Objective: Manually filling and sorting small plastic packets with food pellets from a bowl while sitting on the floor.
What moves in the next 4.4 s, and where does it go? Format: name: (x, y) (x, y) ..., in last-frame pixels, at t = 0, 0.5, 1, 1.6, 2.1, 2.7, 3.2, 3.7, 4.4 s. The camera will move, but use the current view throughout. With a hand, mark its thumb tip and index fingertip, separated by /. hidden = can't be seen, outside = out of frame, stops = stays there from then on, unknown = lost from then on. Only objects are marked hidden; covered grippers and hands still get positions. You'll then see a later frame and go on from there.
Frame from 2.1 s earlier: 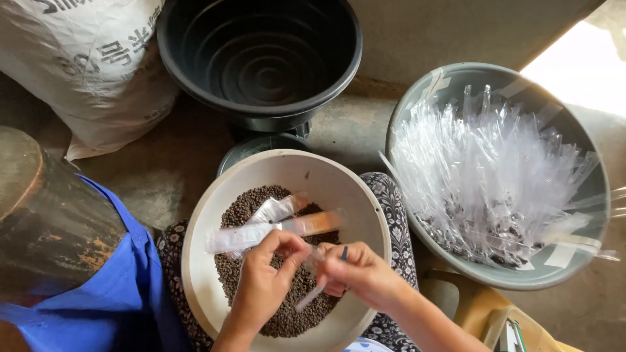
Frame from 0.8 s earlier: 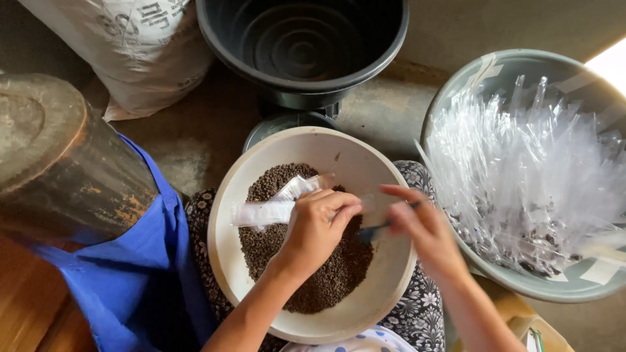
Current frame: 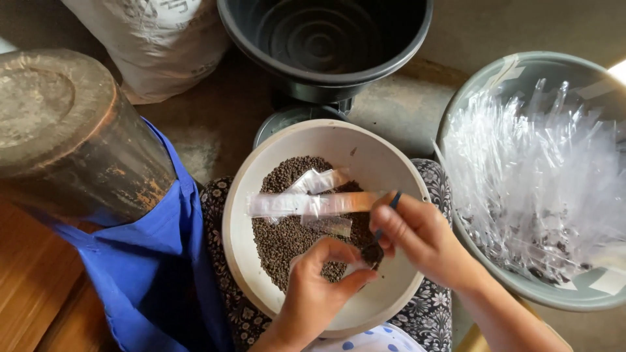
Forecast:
small blue measuring spoon: (383, 223) (360, 250) (352, 289) (372, 234) (389, 227) (370, 267) (507, 202) (445, 220) (321, 257)
narrow clear plastic packet: (342, 254) (337, 230) (335, 248) (350, 229) (363, 235) (326, 226) (496, 185) hidden hidden
narrow clear plastic packet: hidden hidden hidden hidden hidden hidden hidden (346, 232) (330, 258)
left hand: (371, 278)/(356, 264) (366, 231)/(350, 214) (325, 207)/(330, 190) (357, 227)/(356, 219) (360, 258)/(357, 255) (298, 193)/(303, 195) (362, 209)/(368, 208) (382, 229)/(388, 218) (363, 268)/(351, 260)
right hand: (380, 212)/(376, 232) (338, 260)/(336, 233) (360, 286)/(334, 272) (352, 242)/(351, 241) (368, 235)/(368, 227) (350, 261)/(351, 271) (496, 199)/(506, 195) (343, 238)/(338, 224) (341, 247)/(334, 241)

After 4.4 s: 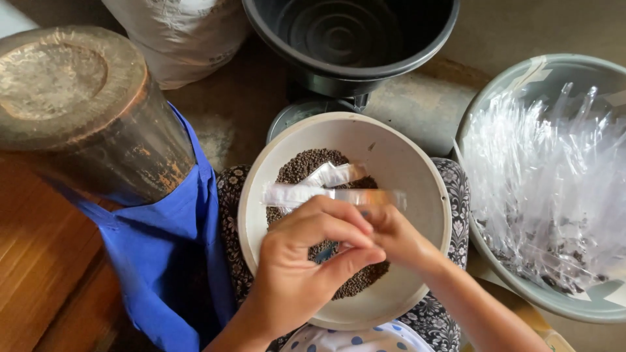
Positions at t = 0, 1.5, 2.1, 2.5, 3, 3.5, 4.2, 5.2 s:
small blue measuring spoon: (331, 249) (427, 220) (376, 216) (394, 227) (410, 242) (514, 215) (414, 208) (344, 228)
narrow clear plastic packet: (347, 247) (362, 208) (351, 221) (352, 231) (358, 174) hidden hidden hidden
narrow clear plastic packet: hidden hidden hidden hidden hidden hidden (346, 200) (311, 250)
left hand: (380, 260)/(369, 251) (337, 210)/(339, 206) (350, 215)/(350, 207) (355, 240)/(359, 231) (324, 128)/(323, 125) (382, 201)/(382, 199) (365, 201)/(367, 198) (346, 269)/(318, 248)
right hand: (351, 240)/(344, 233) (401, 222)/(399, 227) (358, 222)/(356, 223) (368, 225)/(363, 236) (393, 234)/(387, 234) (528, 200)/(503, 196) (424, 200)/(420, 178) (343, 240)/(340, 236)

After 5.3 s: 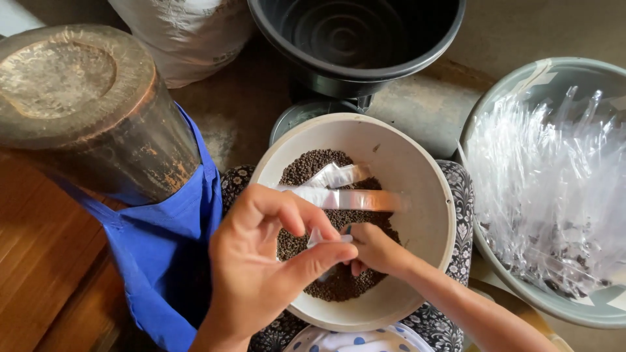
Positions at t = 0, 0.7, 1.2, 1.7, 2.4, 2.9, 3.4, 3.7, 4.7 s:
small blue measuring spoon: (337, 252) (339, 246) (438, 209) (382, 205) (374, 230) (530, 210) (424, 215) (375, 212) (443, 194)
narrow clear plastic packet: (325, 242) (346, 217) (367, 202) (366, 230) (355, 210) (486, 179) hidden hidden hidden
narrow clear plastic packet: hidden hidden hidden hidden hidden hidden (363, 196) (356, 212) (367, 245)
left hand: (346, 256)/(296, 232) (365, 213)/(337, 188) (339, 204)/(344, 200) (364, 220)/(371, 220) (347, 194)/(352, 200) (392, 199)/(396, 198) (382, 198)/(383, 195) (372, 203)/(380, 196) (394, 233)/(377, 205)
right hand: (345, 251)/(340, 252) (332, 264)/(325, 251) (420, 222)/(410, 213) (366, 206)/(374, 206) (361, 228)/(359, 235) (517, 201)/(516, 211) (428, 203)/(413, 193) (365, 217)/(357, 196) (450, 186)/(428, 190)

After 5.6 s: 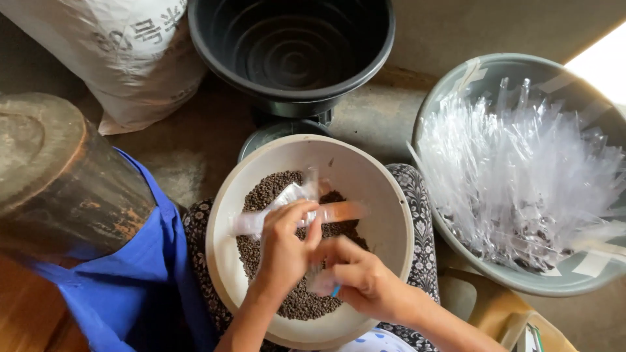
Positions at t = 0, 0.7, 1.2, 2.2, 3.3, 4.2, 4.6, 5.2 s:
small blue measuring spoon: (335, 289) (378, 236) (389, 257) (306, 246) (349, 253) (341, 294) (353, 219) (359, 224)
narrow clear plastic packet: (319, 249) (342, 243) (325, 203) hidden hidden hidden hidden hidden
narrow clear plastic packet: hidden hidden hidden (307, 235) (319, 239) (325, 259) (350, 249) (350, 245)
left hand: (317, 223)/(317, 206) (335, 235)/(329, 233) (289, 153)/(293, 161) (345, 240)/(330, 234) (351, 234)/(336, 215) (327, 238)/(320, 244) (347, 253)/(351, 263) (349, 251)/(352, 240)
right hand: (339, 290)/(317, 289) (360, 242)/(357, 263) (365, 252)/(364, 253) (314, 242)/(310, 236) (331, 263)/(323, 225) (324, 290)/(314, 284) (343, 223)/(343, 228) (343, 244)/(350, 232)

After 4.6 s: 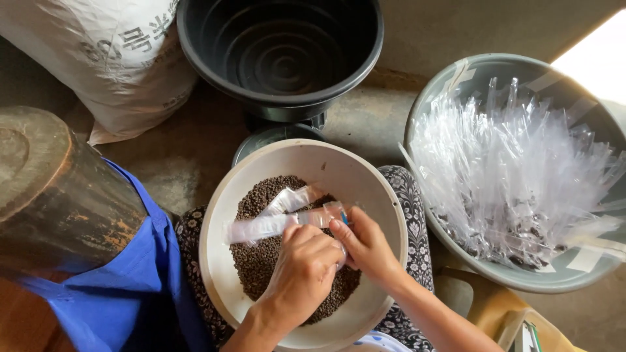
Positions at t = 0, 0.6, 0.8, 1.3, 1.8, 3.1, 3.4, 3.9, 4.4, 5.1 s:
small blue measuring spoon: (344, 219) (350, 224) (363, 219) (468, 198) hidden (384, 201) (335, 217) (356, 222) hidden hidden
narrow clear plastic packet: (341, 250) (342, 246) (343, 239) (407, 170) hidden hidden hidden hidden hidden hidden
narrow clear plastic packet: hidden hidden hidden hidden hidden (321, 209) (299, 244) (328, 280) (300, 237) (323, 249)
left hand: (338, 254)/(342, 264) (341, 252)/(343, 241) (336, 241)/(334, 243) (296, 165)/(298, 165) (342, 216)/(349, 208) (336, 211)/(336, 200) (310, 281)/(281, 266) (343, 287)/(328, 280) (313, 237)/(285, 218) (305, 257)/(320, 240)
right hand: (335, 224)/(334, 229) (335, 245)/(341, 232) (351, 222)/(345, 225) (454, 195)/(451, 193) (418, 180)/(431, 164) (386, 180)/(370, 170) (327, 230)/(324, 227) (355, 206)/(351, 226) (307, 272)/(301, 263) (326, 267)/(329, 261)

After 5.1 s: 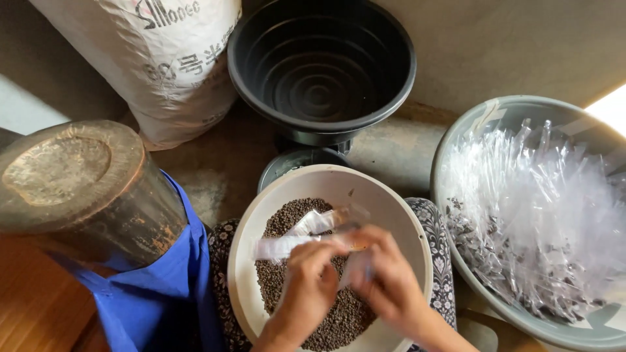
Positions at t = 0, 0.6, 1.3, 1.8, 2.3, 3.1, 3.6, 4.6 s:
small blue measuring spoon: hidden (382, 267) (487, 235) (419, 246) (356, 254) (371, 277) (384, 298) (384, 260)
narrow clear plastic packet: (349, 262) (353, 270) (448, 195) hidden hidden hidden hidden hidden
narrow clear plastic packet: hidden hidden hidden (354, 233) (306, 284) (341, 256) (342, 266) (353, 271)
left hand: (330, 268)/(347, 253) (342, 264)/(339, 263) (368, 211)/(372, 206) (372, 235)/(369, 235) (343, 307)/(294, 279) (361, 256)/(337, 242) (320, 241)/(324, 237) (369, 290)/(360, 264)
right hand: (351, 280)/(355, 274) (367, 270)/(364, 294) (473, 230)/(471, 229) (421, 224)/(409, 221) (356, 266)/(356, 272) (344, 296)/(343, 291) (359, 294)/(355, 289) (365, 260)/(361, 237)

